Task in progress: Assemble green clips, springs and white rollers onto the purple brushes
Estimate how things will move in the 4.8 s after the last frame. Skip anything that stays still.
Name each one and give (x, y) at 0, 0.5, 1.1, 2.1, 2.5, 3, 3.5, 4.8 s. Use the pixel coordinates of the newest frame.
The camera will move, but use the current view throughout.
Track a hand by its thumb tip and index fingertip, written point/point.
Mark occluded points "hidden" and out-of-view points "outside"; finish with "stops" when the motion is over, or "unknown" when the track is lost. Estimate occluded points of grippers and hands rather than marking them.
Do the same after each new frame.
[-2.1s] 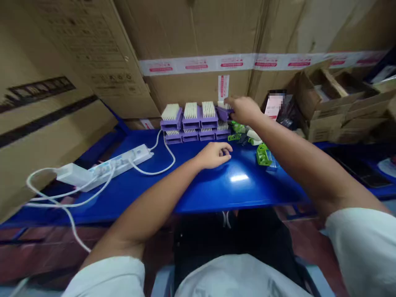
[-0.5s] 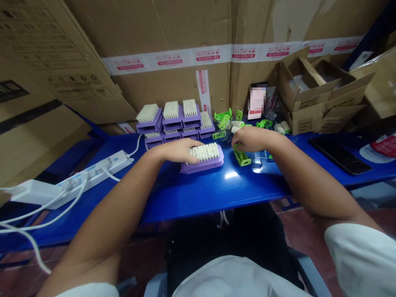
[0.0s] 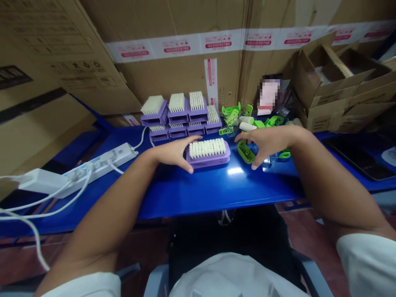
purple brush with white bristles: (209, 153) (208, 146) (209, 143) (207, 135) (206, 136) (206, 136) (206, 139) (196, 138)
green plastic end cap: (246, 152) (242, 137) (235, 141) (231, 133) (231, 134) (232, 134) (233, 139) hidden
left hand: (191, 174)/(202, 139) (199, 162)/(201, 138) (201, 160)/(202, 135) (202, 154)/(199, 126) (200, 156)/(200, 127) (199, 157)/(198, 126) (199, 158)/(199, 127) (192, 139)/(199, 122)
right hand: (253, 165)/(235, 145) (243, 154)/(234, 132) (228, 158)/(218, 131) (218, 149)/(222, 123) (219, 152)/(219, 124) (221, 152)/(220, 123) (221, 157)/(219, 126) (216, 159)/(202, 151)

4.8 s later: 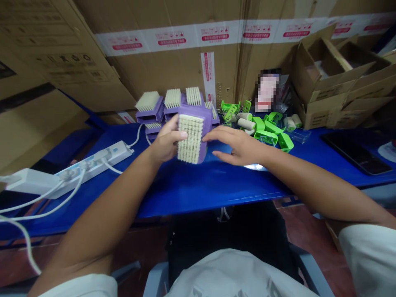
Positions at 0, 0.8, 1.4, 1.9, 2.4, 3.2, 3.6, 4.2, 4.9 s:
purple brush with white bristles: (193, 134) (202, 162) (202, 152) (195, 148) (199, 148) (202, 152) (196, 145) stops
green plastic end cap: hidden (187, 180) (190, 163) (180, 156) (188, 158) hidden hidden (187, 159) (187, 161)
metal coil spring: hidden hidden (227, 119) (228, 144) hidden hidden hidden hidden hidden
flat green clip: hidden hidden hidden hidden hidden (227, 155) (220, 144) (217, 141) (214, 143)
white roller: hidden hidden hidden hidden hidden (225, 138) (225, 138) (225, 138) (220, 146)
left hand: (189, 135)/(196, 118) (191, 176)/(204, 141) (187, 168)/(197, 138) (182, 160)/(189, 137) (190, 163)/(193, 137) (190, 163)/(198, 140) (188, 160)/(193, 136) (189, 161)/(195, 136) (189, 163)/(198, 137)
right hand: (213, 156)/(199, 148) (231, 127)/(225, 124) (223, 131)/(218, 129) (248, 157)/(235, 143) unknown

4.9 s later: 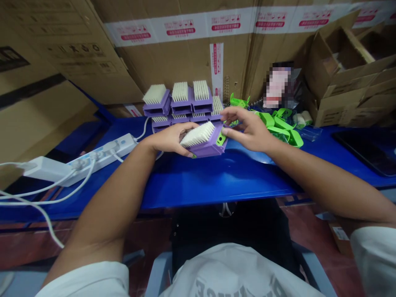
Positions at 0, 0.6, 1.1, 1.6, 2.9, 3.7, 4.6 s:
purple brush with white bristles: (204, 139) (196, 128) (207, 130) (207, 129) (211, 127) (212, 134) (209, 127)
flat green clip: (221, 139) (207, 107) hidden hidden hidden hidden hidden
white roller: (227, 142) (223, 148) (230, 118) (232, 120) (231, 124) (235, 130) (229, 119)
clear plastic cover: hidden hidden hidden hidden hidden (277, 156) (235, 118)
left hand: (195, 157)/(204, 132) (195, 153)/(203, 135) (201, 147)/(204, 118) (204, 142)/(201, 114) (203, 142)/(204, 113) (210, 149)/(208, 121) (205, 143)/(202, 115)
right hand: (222, 130)/(215, 115) (224, 154)/(214, 146) (226, 136)/(222, 117) (228, 129)/(226, 113) (219, 120)/(215, 122) (274, 159)/(253, 143) (229, 126)/(242, 109)

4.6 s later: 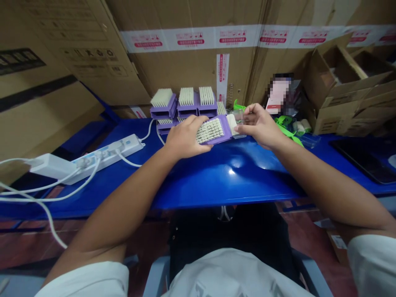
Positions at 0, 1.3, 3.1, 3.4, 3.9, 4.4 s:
purple brush with white bristles: (213, 130) (219, 134) (125, 117) (135, 116) (138, 118) (138, 118)
white roller: (232, 124) (239, 128) hidden hidden (130, 128) (130, 128)
left hand: (208, 146)/(206, 119) (211, 148)/(213, 121) (170, 116)/(154, 91) (154, 107)/(125, 105) (206, 124)/(210, 108) (196, 117)/(202, 103)
right hand: (233, 130)/(245, 115) (232, 126)/(230, 110) (230, 133)/(229, 115) (231, 134)/(227, 122) (232, 132)/(228, 123) (228, 137)/(224, 131)

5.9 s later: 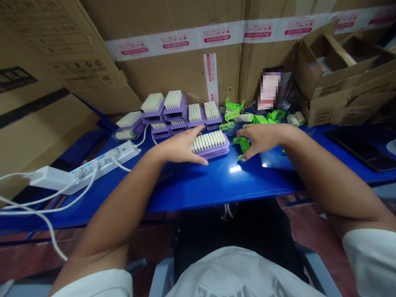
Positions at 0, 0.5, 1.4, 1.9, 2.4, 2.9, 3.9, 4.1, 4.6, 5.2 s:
purple brush with white bristles: (211, 145) (211, 137) (214, 138) (210, 116) (197, 130) (202, 132) stops
green plastic end cap: (243, 147) (237, 132) (232, 141) (233, 131) (189, 153) (192, 155) hidden hidden (193, 157) (193, 157)
tangle of springs and green clips: (238, 120) (238, 120) (238, 120) (238, 120) (238, 120) (240, 124) (238, 116) (238, 120) (237, 128) (240, 116)
left hand: (202, 159)/(205, 129) (204, 152)/(209, 125) (208, 154)/(211, 127) (200, 141)/(192, 102) (204, 141)/(195, 110) (206, 146)/(201, 117) (206, 150)/(207, 122) stops
right hand: (242, 160)/(239, 144) (232, 148)/(223, 124) (224, 155)/(218, 127) (222, 141)/(217, 103) (248, 121)/(246, 123) (244, 131)/(239, 127) (239, 100)/(237, 100) (232, 109)/(232, 107) (240, 121)/(234, 119) (230, 132)/(228, 117)

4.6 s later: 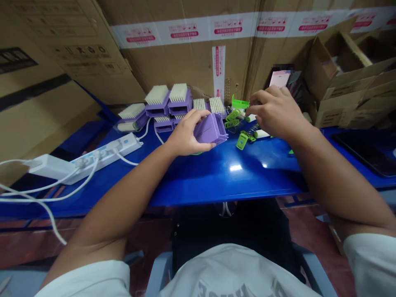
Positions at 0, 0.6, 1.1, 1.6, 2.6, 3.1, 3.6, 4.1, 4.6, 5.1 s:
purple brush with white bristles: (210, 130) (209, 130) (210, 137) (203, 147) stops
green plastic end cap: (198, 153) (197, 152) (193, 157) (183, 157) stops
tangle of springs and green clips: (244, 125) (249, 113) (249, 111) (244, 114) (232, 119) (231, 114) (226, 119) (223, 125) stops
left hand: (210, 145)/(211, 116) (210, 145)/(212, 117) (211, 152)/(216, 122) (215, 146)/(210, 113) (213, 129)/(210, 125) (210, 124)/(201, 121) (214, 132)/(210, 123) (222, 133)/(216, 121) (222, 135)/(214, 118) (221, 134)/(209, 121)
right hand: (247, 118)/(239, 117) (236, 129)/(234, 113) (255, 85)/(264, 89) unknown

